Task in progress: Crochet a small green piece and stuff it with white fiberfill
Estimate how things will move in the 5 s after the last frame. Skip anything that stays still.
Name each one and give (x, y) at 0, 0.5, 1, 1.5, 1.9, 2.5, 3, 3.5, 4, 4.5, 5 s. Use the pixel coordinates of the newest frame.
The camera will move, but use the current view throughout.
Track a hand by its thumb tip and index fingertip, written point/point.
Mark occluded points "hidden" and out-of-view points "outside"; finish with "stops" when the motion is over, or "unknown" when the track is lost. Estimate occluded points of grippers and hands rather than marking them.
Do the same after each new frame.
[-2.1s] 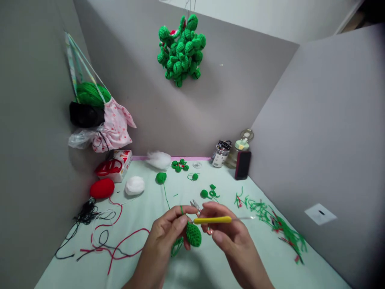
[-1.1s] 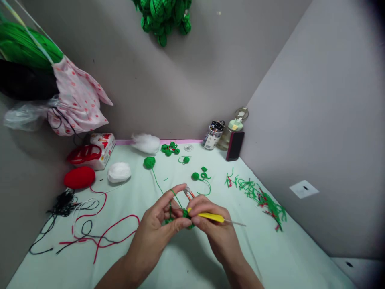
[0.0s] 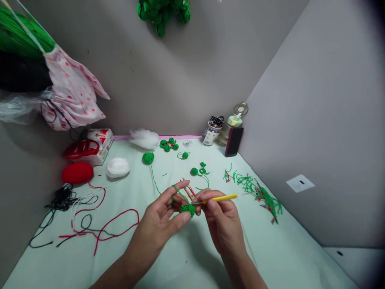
yellow-handled crochet hook: (219, 199) (221, 195) (219, 207) (220, 208) (220, 196) (231, 218) (236, 223) (206, 254) (224, 214) (229, 204) (223, 197)
small green crochet piece: (188, 210) (188, 211) (190, 216) (192, 216) (191, 217) (185, 213) (186, 212) (189, 211) (193, 216) (188, 219) (190, 215)
left hand: (191, 209)/(188, 182) (188, 204)/(187, 183) (189, 207)/(184, 177) (190, 209)/(181, 176) (192, 210)/(185, 180) (186, 210)/(180, 179) (187, 206)/(179, 179) (193, 211)/(180, 180) (194, 212)/(190, 187) stops
right hand: (208, 199)/(201, 200) (217, 193)/(207, 200) (202, 210)/(197, 208) (202, 208)/(197, 206) (212, 194)/(204, 203) (210, 213)/(195, 220) (212, 214)/(201, 216) (187, 221)/(186, 214) (204, 208)/(194, 208) (215, 202)/(204, 206) (214, 195)/(206, 203)

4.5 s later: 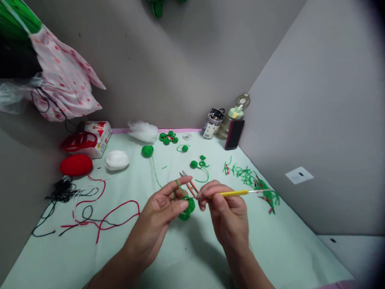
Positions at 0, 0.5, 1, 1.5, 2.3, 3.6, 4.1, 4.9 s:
yellow-handled crochet hook: (229, 193) (223, 187) (225, 226) (224, 224) (227, 191) (227, 202) (210, 236) (216, 203)
small green crochet piece: (187, 209) (189, 205) (183, 200) (189, 208) (185, 211) (191, 209) (190, 215) (275, 196)
loose tangle of green yarn: (164, 201) (164, 201) (164, 201) (164, 201) (164, 201) (164, 201) (164, 201) (134, 175)
left hand: (190, 198)/(190, 178) (191, 201)/(189, 180) (189, 198)/(190, 184) (191, 197)/(190, 176) (192, 202)/(196, 180) (193, 198)/(189, 176) (195, 201)/(188, 177) (140, 176)/(141, 171)
right hand: (214, 192)/(203, 195) (213, 185)/(205, 193) (201, 210)/(190, 207) (203, 211)/(191, 204) (217, 191)/(206, 195) (207, 198)/(199, 198) (194, 207)/(187, 202) (272, 176)/(279, 175)

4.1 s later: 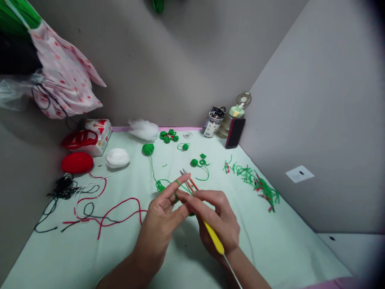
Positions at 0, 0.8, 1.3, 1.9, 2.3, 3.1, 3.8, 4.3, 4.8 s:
yellow-handled crochet hook: (211, 233) (217, 200) (220, 183) (216, 184) (221, 188) (228, 195) (228, 195) (220, 238) (231, 204)
small green crochet piece: (191, 212) (275, 194) (211, 210) (200, 203) (196, 202) (196, 204) (198, 209) (197, 213) (191, 208)
loose tangle of green yarn: (161, 186) (135, 172) (116, 189) stops
left hand: (197, 199)/(189, 174) (141, 174)/(142, 169) (165, 180)/(162, 191) (176, 196)/(187, 205) (199, 209)/(188, 172) (197, 208)/(188, 175) (199, 205)/(185, 167) (198, 201)/(191, 173) (196, 196)/(191, 172)
right hand: (195, 204)/(188, 199) (273, 174)/(281, 174) (215, 186)/(209, 194) (212, 183)/(204, 187) (210, 185)/(203, 185) (214, 194)/(208, 193) (210, 194)/(203, 193) (199, 208)/(194, 199) (207, 198)/(199, 195)

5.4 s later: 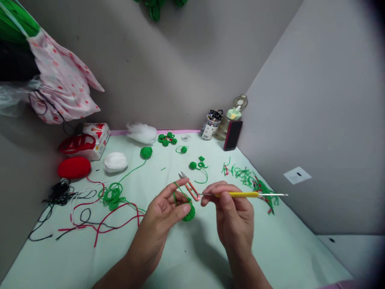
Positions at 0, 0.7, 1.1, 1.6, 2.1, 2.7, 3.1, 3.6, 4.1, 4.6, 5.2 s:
yellow-handled crochet hook: (238, 194) (236, 198) (235, 199) (229, 204) (225, 202) (200, 234) (201, 219) (221, 234) (217, 204) (220, 199) (222, 199)
small green crochet piece: (188, 212) (188, 213) (189, 213) (187, 213) (184, 215) (175, 207) (178, 210) (183, 212) (192, 213) stops
left hand: (193, 199)/(189, 179) (192, 199)/(186, 178) (194, 201)/(184, 175) (192, 203)/(180, 170) (188, 210)/(174, 168) (174, 204)/(179, 164) (171, 208)/(193, 175) (185, 199)/(170, 167) (195, 207)/(172, 163) (196, 216)/(183, 170) (196, 213)/(175, 166)
right hand: (222, 190)/(210, 193) (218, 197)/(207, 200) (216, 197)/(205, 201) (207, 203)/(197, 210) (204, 201)/(193, 209) (191, 216)/(180, 217) (189, 212)/(180, 221) (195, 213)/(184, 209) (196, 205)/(192, 203) (202, 200)/(199, 198) (204, 201)/(196, 196)

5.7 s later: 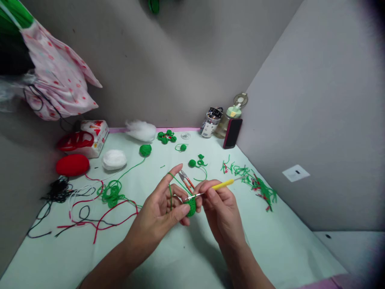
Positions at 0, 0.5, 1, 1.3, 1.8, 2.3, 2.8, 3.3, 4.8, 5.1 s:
yellow-handled crochet hook: (219, 186) (226, 187) (236, 216) (236, 211) (230, 230) (228, 232) (236, 222) (229, 202) (234, 229) (227, 250)
small green crochet piece: (190, 207) (186, 206) (183, 201) (185, 202) (185, 205) (186, 208) (182, 202) (188, 205) (183, 196) (183, 197)
left hand: (191, 201)/(179, 165) (189, 205)/(176, 165) (186, 201)/(170, 162) (189, 199)/(176, 167) (192, 203)/(176, 169) (194, 202)/(179, 169) (187, 194)/(182, 170) (194, 199)/(182, 170) (186, 196)/(176, 169) (188, 195)/(177, 168)
right hand: (207, 187)/(201, 192) (213, 190)/(204, 196) (208, 209)/(195, 209) (209, 204)/(199, 204) (203, 210)/(189, 210) (201, 212)/(191, 206) (207, 210)/(200, 205) (207, 198)/(198, 197) (202, 209)/(190, 212) (196, 213)/(185, 211)

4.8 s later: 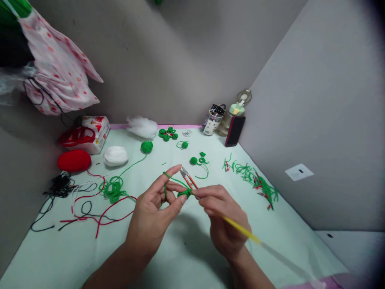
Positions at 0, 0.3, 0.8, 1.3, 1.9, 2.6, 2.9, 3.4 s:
yellow-handled crochet hook: (238, 227) (231, 248) (239, 198) (229, 242) (234, 194) (238, 193) (233, 192) (228, 183)
small green crochet piece: (185, 193) (185, 194) (188, 199) (184, 195) (184, 206) (185, 200) (202, 207) (190, 207)
left hand: (189, 193)/(178, 165) (191, 192)/(180, 165) (190, 195)/(182, 167) (188, 198)/(182, 170) (193, 198)/(188, 168) (191, 191)/(193, 173) (202, 209)/(203, 181) (193, 206)/(193, 173)
right hand: (205, 206)/(193, 209) (198, 210)/(187, 208) (216, 196)/(207, 200) (200, 212)/(187, 213) (218, 193)/(207, 198) (219, 191)/(208, 193) (209, 190)/(202, 192) (217, 185)/(209, 193)

